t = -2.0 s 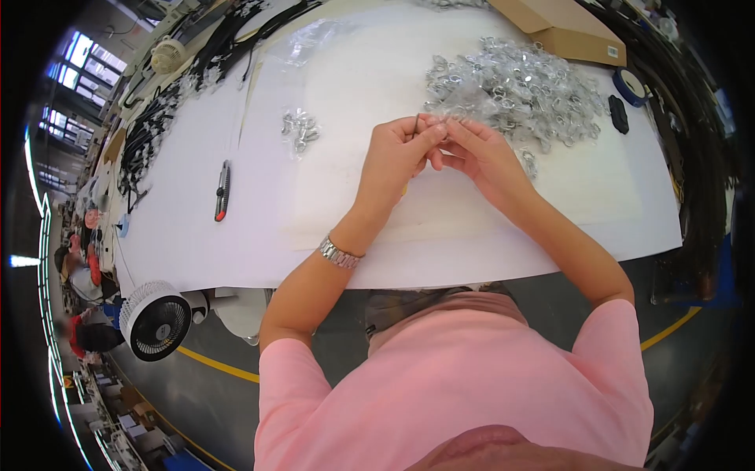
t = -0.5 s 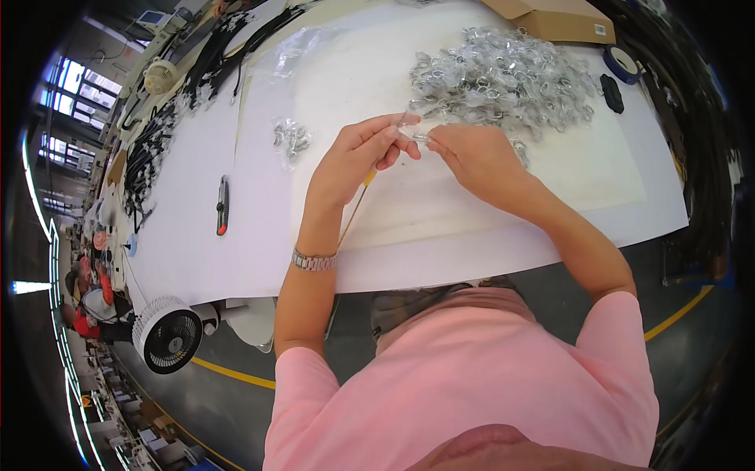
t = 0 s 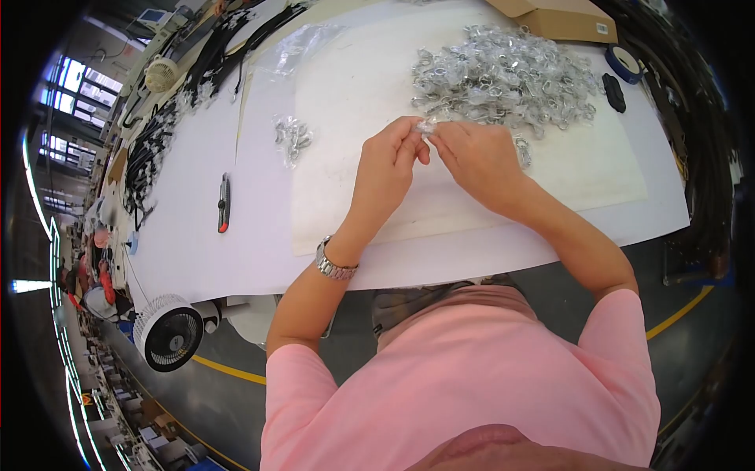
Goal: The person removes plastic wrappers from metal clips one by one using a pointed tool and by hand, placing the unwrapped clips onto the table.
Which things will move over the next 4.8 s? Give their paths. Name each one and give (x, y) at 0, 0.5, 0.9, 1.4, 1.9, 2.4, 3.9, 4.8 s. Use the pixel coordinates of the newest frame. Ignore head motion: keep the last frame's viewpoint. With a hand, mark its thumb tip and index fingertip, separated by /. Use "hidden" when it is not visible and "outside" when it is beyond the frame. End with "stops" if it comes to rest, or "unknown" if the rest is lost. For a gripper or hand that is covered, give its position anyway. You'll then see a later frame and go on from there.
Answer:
yellow-handled pointed tool with cord: (321, 162) (281, 162) (274, 147) (386, 153) (380, 159) (385, 187) (382, 164) (375, 164)
metal swivel clip in clear wrapper: (427, 127) (495, 56) hidden hidden hidden hidden hidden hidden
metal swivel clip: hidden (299, 131) (285, 121) (421, 127) (438, 127) (434, 121) (414, 115) (410, 116)
clear plastic wrapper: hidden hidden hidden (423, 128) (446, 121) (432, 120) (438, 110) (431, 116)
left hand: (419, 133)/(432, 130) (295, 116)/(299, 116) (292, 120)/(284, 121) (414, 110)/(413, 114) (398, 95)/(403, 98) (422, 130)/(423, 142) (412, 118)/(417, 124) (399, 116)/(403, 117)
right hand: (439, 143)/(446, 145) (491, 84)/(488, 64) (437, 166)/(424, 156) (466, 139)/(459, 128) (441, 125)/(441, 131) (437, 102)/(435, 118) (457, 90)/(437, 98) (450, 96)/(431, 103)

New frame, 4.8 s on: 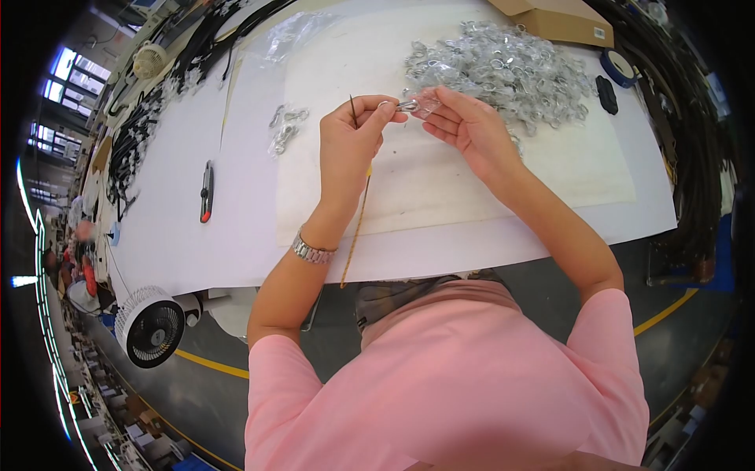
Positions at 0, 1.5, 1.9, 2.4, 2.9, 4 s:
yellow-handled pointed tool with cord: (366, 153) (368, 151) (368, 155) (357, 156) (364, 170) (355, 152)
metal swivel clip: (403, 106) (399, 119) (402, 125) (406, 118) (405, 118) hidden
clear plastic wrapper: (425, 107) (384, 112) (383, 117) (398, 117) (403, 117) hidden
left hand: (393, 105)/(397, 106) (405, 117)/(402, 117) (391, 117)/(399, 115) (392, 120)/(412, 110) (398, 124)/(412, 121) (407, 123)/(402, 119)
right hand: (446, 88)/(425, 94) (407, 131)/(403, 142) (419, 126)/(404, 142) (420, 119)/(415, 128) (412, 127)/(411, 141) (424, 117)/(417, 126)

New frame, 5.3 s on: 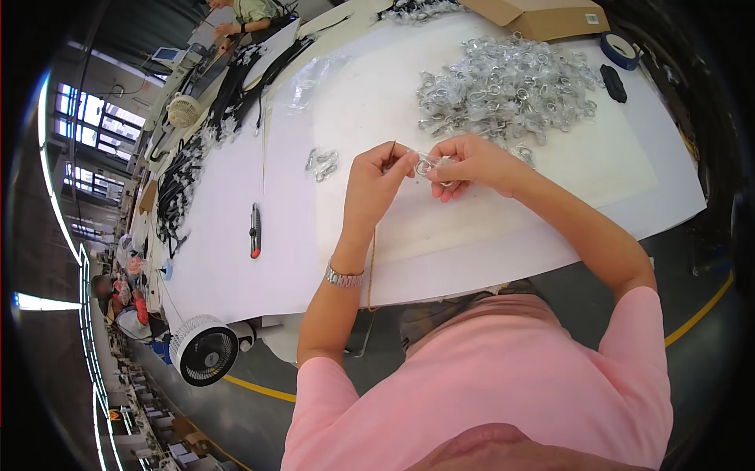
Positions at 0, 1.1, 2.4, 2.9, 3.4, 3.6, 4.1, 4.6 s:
yellow-handled pointed tool with cord: (382, 194) (414, 203) (392, 192) (388, 192) (394, 197) (397, 197) (399, 198) (387, 196)
metal swivel clip: (423, 166) (438, 148) (416, 150) (414, 145) (423, 143) (425, 142) (426, 144) (421, 166)
clear plastic wrapper: (425, 166) (449, 155) (439, 137) (435, 139) (426, 135) (427, 133) (421, 142) (396, 149)
left hand: (415, 152)/(414, 164) (434, 156)/(441, 164) (409, 145)/(420, 144) (407, 146)/(414, 141) (418, 149)/(417, 147) (418, 149)/(416, 154) (413, 146)/(419, 151) (409, 151)/(412, 153)
right hand: (429, 171)/(430, 177) (439, 122)/(415, 136) (448, 117)/(437, 127) (445, 121)/(429, 129) (441, 125)/(426, 125) (440, 126)/(425, 122) (429, 137)/(415, 129) (420, 156)/(408, 160)

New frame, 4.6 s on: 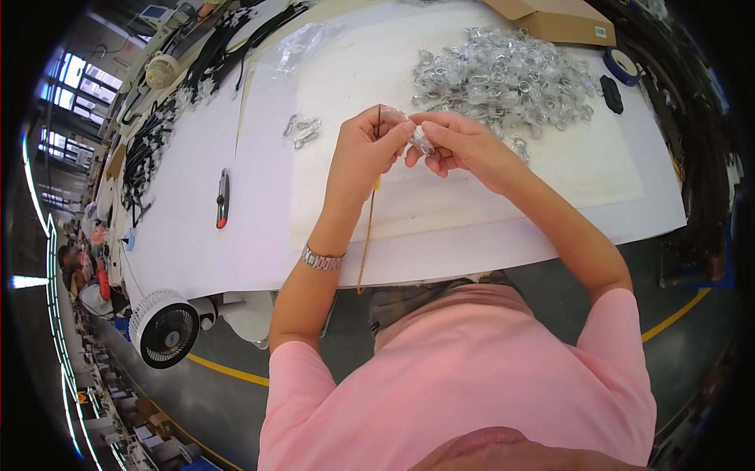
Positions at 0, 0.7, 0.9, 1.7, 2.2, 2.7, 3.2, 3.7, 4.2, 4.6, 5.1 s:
yellow-handled pointed tool with cord: (377, 168) (362, 165) (365, 178) (283, 173) (275, 181) (276, 182) (290, 175) (291, 168) (286, 166) hidden hidden
clear plastic wrapper: (394, 119) (397, 123) (415, 127) hidden hidden hidden hidden hidden hidden hidden hidden
left hand: (408, 123)/(410, 125) (395, 127)/(413, 115) (412, 141)/(431, 132) (302, 142)/(298, 136) (307, 142)/(300, 141) (303, 140)/(299, 138) (305, 143)/(300, 142) (308, 142)/(304, 139) (306, 142)/(303, 140) (312, 140)/(311, 137) (306, 143)/(304, 139)
right hand: (421, 128)/(405, 132) (425, 136)/(428, 155) (427, 132)/(434, 153) (457, 98)/(409, 109) (615, 352)/(535, 193) (638, 325)/(595, 204) unknown

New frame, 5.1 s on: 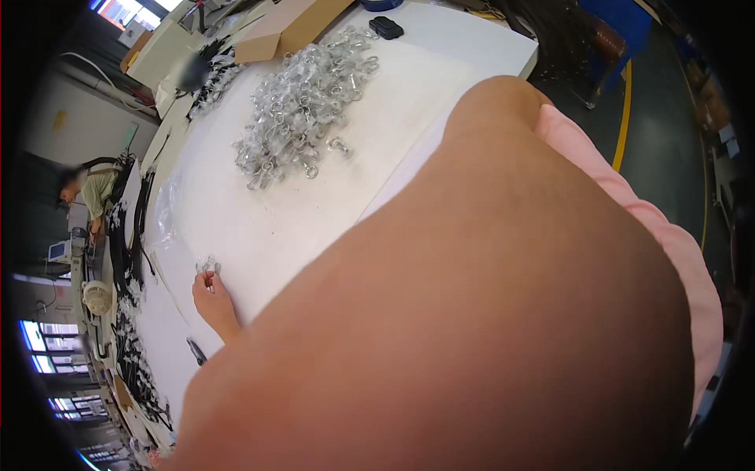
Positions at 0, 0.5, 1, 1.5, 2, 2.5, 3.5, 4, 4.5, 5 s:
yellow-handled pointed tool with cord: hidden hidden hidden hidden hidden hidden hidden hidden (213, 318) (224, 260)
metal swivel clip: hidden hidden hidden hidden hidden hidden hidden hidden (209, 267) (248, 220)
clear plastic wrapper: hidden hidden hidden hidden hidden hidden hidden hidden (210, 265) (252, 218)
right hand: (400, 374)/(387, 367) (397, 382)/(385, 376) (390, 384)/(378, 377) (370, 378)/(359, 368) unknown

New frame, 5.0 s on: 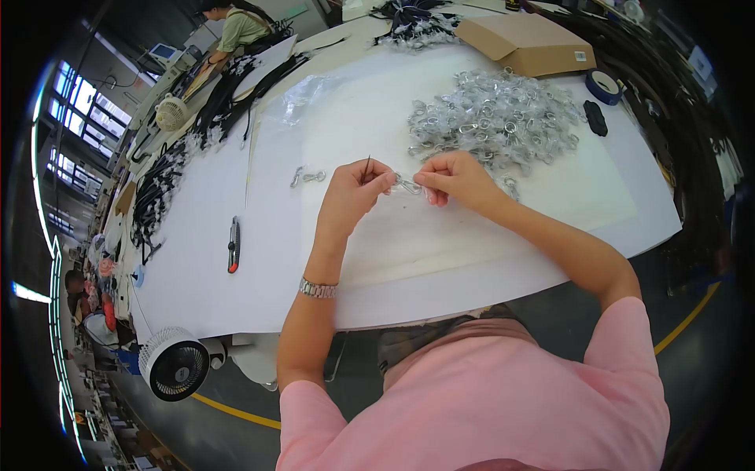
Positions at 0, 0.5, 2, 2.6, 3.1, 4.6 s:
yellow-handled pointed tool with cord: (354, 198) (361, 214) (390, 225) (379, 218) (376, 211) (375, 211)
metal swivel clip: (403, 184) (408, 193) (424, 177) (399, 175) stops
clear plastic wrapper: (408, 186) (403, 195) (423, 169) (424, 159) stops
left hand: (393, 177)/(392, 185) (400, 177)/(393, 197) (421, 187)/(427, 192) (400, 175)/(406, 178) (399, 176)/(405, 170) (396, 171)/(399, 167)
right hand: (416, 180)/(418, 186) (409, 197)/(416, 205) (430, 153)/(417, 161) (439, 143)/(426, 154) stops

